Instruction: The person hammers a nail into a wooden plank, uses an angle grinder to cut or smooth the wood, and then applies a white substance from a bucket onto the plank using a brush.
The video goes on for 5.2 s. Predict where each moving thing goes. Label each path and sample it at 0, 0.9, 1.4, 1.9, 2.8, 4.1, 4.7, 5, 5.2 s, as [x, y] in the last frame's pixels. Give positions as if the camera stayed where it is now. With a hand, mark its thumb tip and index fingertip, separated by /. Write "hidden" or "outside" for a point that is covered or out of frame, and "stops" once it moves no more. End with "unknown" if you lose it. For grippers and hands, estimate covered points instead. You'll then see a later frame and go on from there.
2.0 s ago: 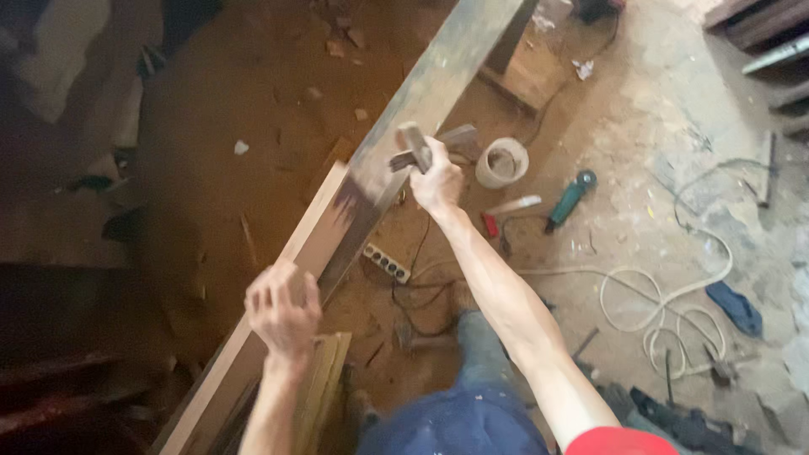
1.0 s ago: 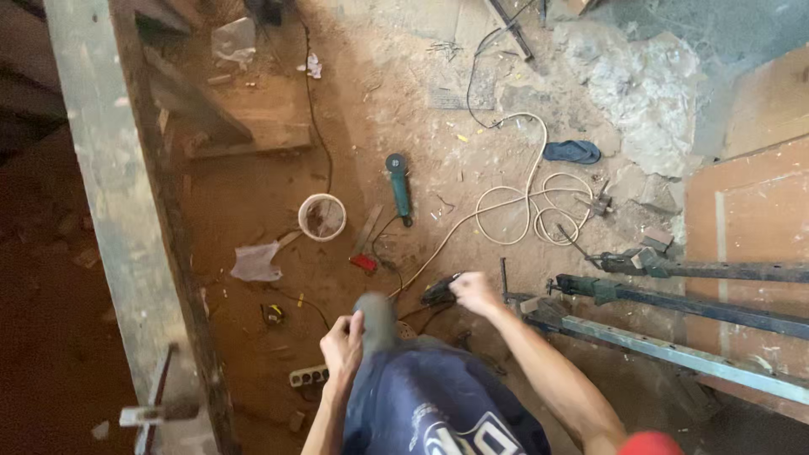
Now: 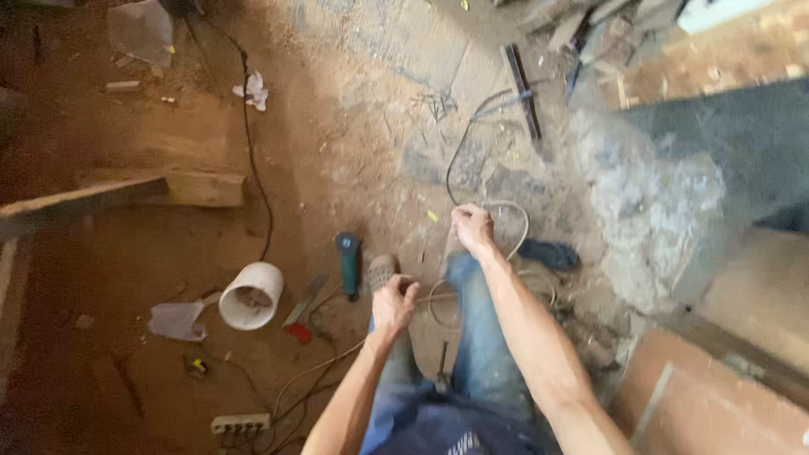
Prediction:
metal nail: hidden [434, 82] [434, 82] [442, 80] [384, 325] outside outside outside outside
left hand: [416, 285]/[410, 281] [426, 148]/[424, 152] [438, 161]/[436, 165] [439, 160]/[437, 164] [389, 313]/[397, 309] outside outside outside outside
right hand: [455, 214]/[452, 215] [435, 104]/[437, 99] [442, 104]/[435, 99] [450, 109]/[447, 106] [396, 309]/[396, 305] outside outside outside outside

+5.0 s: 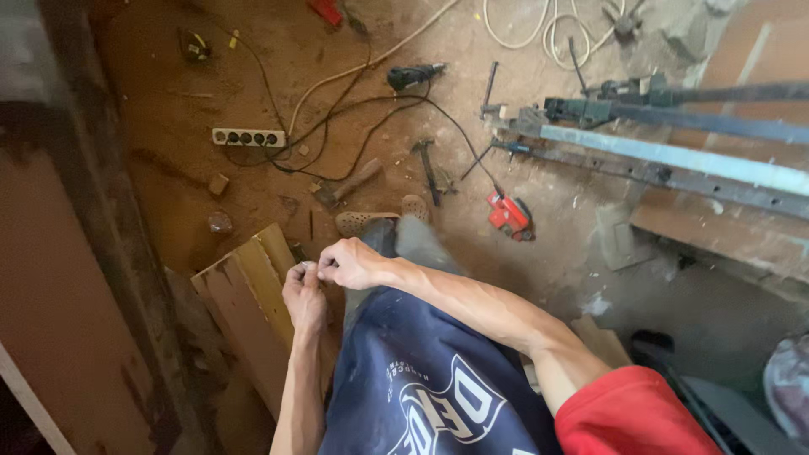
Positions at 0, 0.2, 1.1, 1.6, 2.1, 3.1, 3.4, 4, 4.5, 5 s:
claw hammer with dark handle: [427, 169] [427, 169] [399, 122] [328, 184] [108, 304] outside outside outside outside outside
metal nail: [316, 268] [348, 223] [344, 168] [276, 221] outside outside outside outside outside outside
left hand: [311, 262]/[315, 263] [343, 221]/[345, 223] [349, 166]/[347, 171] [279, 213]/[276, 210] outside outside outside outside outside outside
right hand: [322, 272]/[323, 268] [356, 223]/[355, 222] [396, 132]/[402, 129] [329, 188]/[328, 181] [135, 285]/[133, 268] outside outside outside outside outside

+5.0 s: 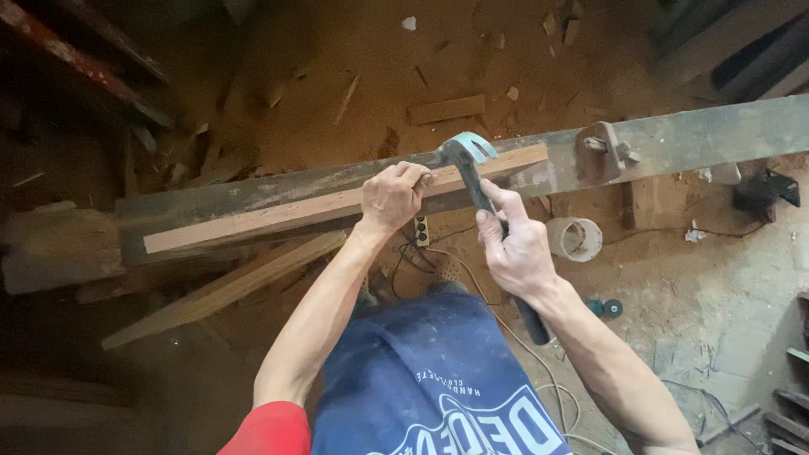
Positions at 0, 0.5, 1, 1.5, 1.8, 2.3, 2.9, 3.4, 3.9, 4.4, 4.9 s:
claw hammer with dark handle: [487, 209] [552, 170] [473, 217] [517, 185] [479, 222] [436, 223] [297, 229] [290, 264] [303, 294] [268, 280] [227, 272]
metal nail: hidden hidden hidden hidden hidden hidden [296, 246] [278, 278] [229, 199] [232, 204] [233, 206]
left hand: [433, 173]/[425, 175] [430, 174]/[428, 177] [431, 177]/[428, 180] [437, 195]/[416, 132] [435, 196]/[413, 133] [340, 186]/[334, 144] [278, 240]/[287, 227] [273, 298]/[268, 288] [216, 209]/[219, 204] stops
right hand: [486, 219]/[493, 188] [509, 205]/[519, 192] [483, 215]/[486, 190] [517, 211]/[529, 169] [475, 220]/[480, 191] [435, 238]/[438, 205] [283, 270]/[283, 255] [269, 293]/[275, 286] [282, 299]/[308, 261] [245, 285]/[268, 254] [221, 276]/[227, 242]

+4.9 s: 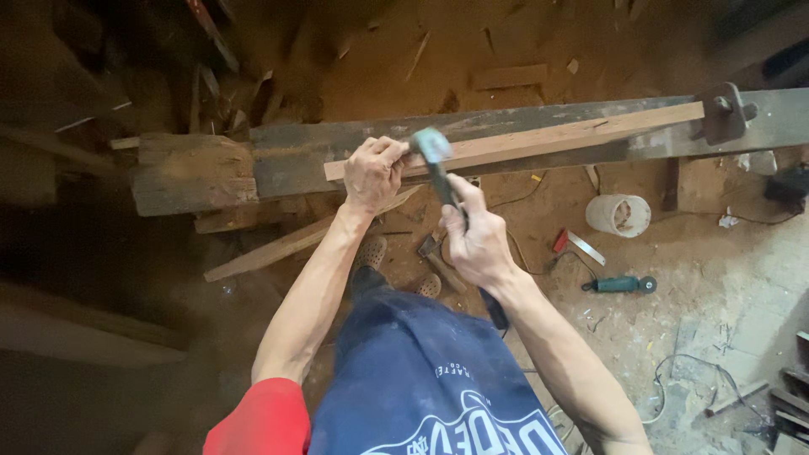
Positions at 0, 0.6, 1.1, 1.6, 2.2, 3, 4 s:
claw hammer with dark handle: [453, 205] [510, 158] [493, 168] [559, 151] [453, 187] [488, 212] [587, 201]
left hand: [405, 155]/[408, 147] [404, 156]/[409, 152] [403, 168]/[381, 139] [382, 171]/[378, 162] [382, 171]/[378, 157] [386, 168]/[379, 158] [485, 148]/[478, 145]
right hand: [448, 208]/[453, 177] [498, 208]/[510, 172] [502, 201]/[511, 160] [527, 215]/[537, 190] [454, 209]/[450, 192] [490, 223]/[498, 192] [646, 211]/[665, 189]

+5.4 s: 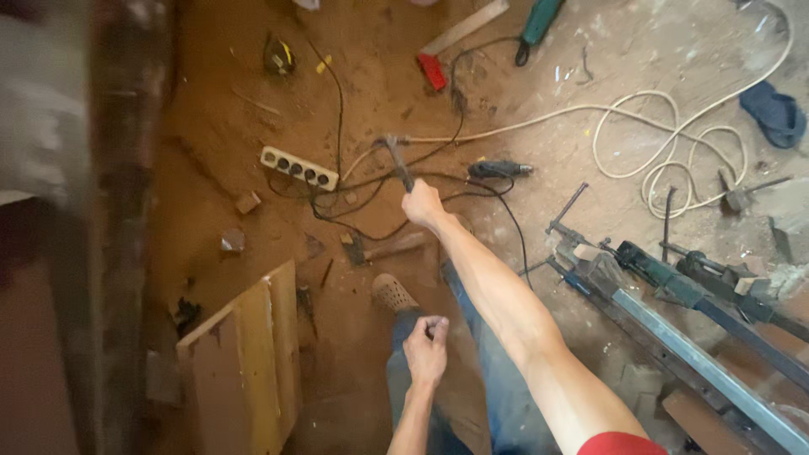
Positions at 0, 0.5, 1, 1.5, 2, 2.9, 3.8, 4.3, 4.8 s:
claw hammer with dark handle: [401, 171] [396, 146] [366, 49] stops
teal angle grinder: [540, 21] [540, 21] [540, 21] outside [460, 134] outside [147, 395] [190, 385] [180, 389]
left hand: [444, 321]/[439, 323] [447, 277]/[441, 279] [541, 97]/[538, 102] [514, 93]/[510, 100] [524, 170]/[476, 146] [421, 437]/[384, 373] [270, 427]/[248, 364] [129, 360]/[92, 364] [137, 361]/[108, 358]
right hand: [409, 196]/[415, 192] [415, 171]/[426, 163] [523, 29]/[545, 29] outside [504, 173]/[459, 146] outside/[309, 437] [103, 414]/[122, 358] [193, 385]/[190, 337] [186, 390]/[184, 346]

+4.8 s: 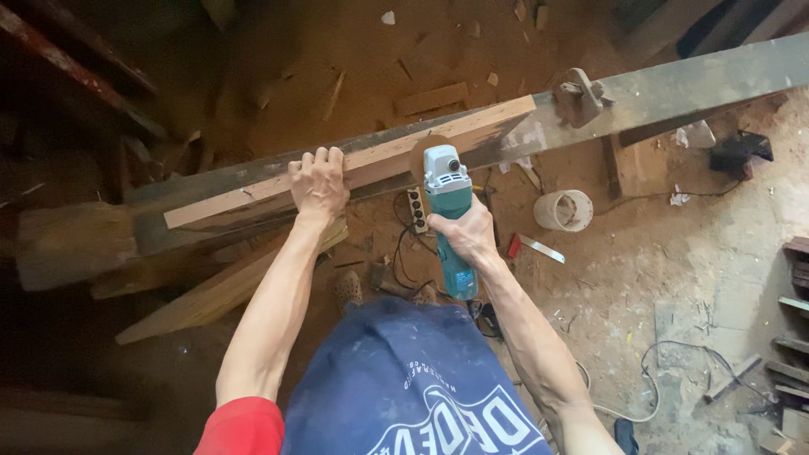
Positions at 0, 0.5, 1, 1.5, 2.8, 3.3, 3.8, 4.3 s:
teal angle grinder: [451, 215] [444, 213] [443, 210] [439, 204] [456, 199] [413, 228] [325, 244] [319, 245]
left hand: [331, 176]/[332, 157] [336, 177]/[335, 161] [334, 169]/[334, 159] [340, 180]/[338, 165] [342, 168]/[339, 163] [244, 200]/[238, 193] [188, 207]/[189, 197] [197, 207]/[200, 200]
right hand: [431, 219]/[444, 202] [425, 217]/[437, 201] [425, 218]/[437, 198] [421, 214]/[432, 196] [433, 200]/[463, 180] [388, 237]/[405, 212] [312, 261]/[326, 229] [306, 267]/[319, 233]

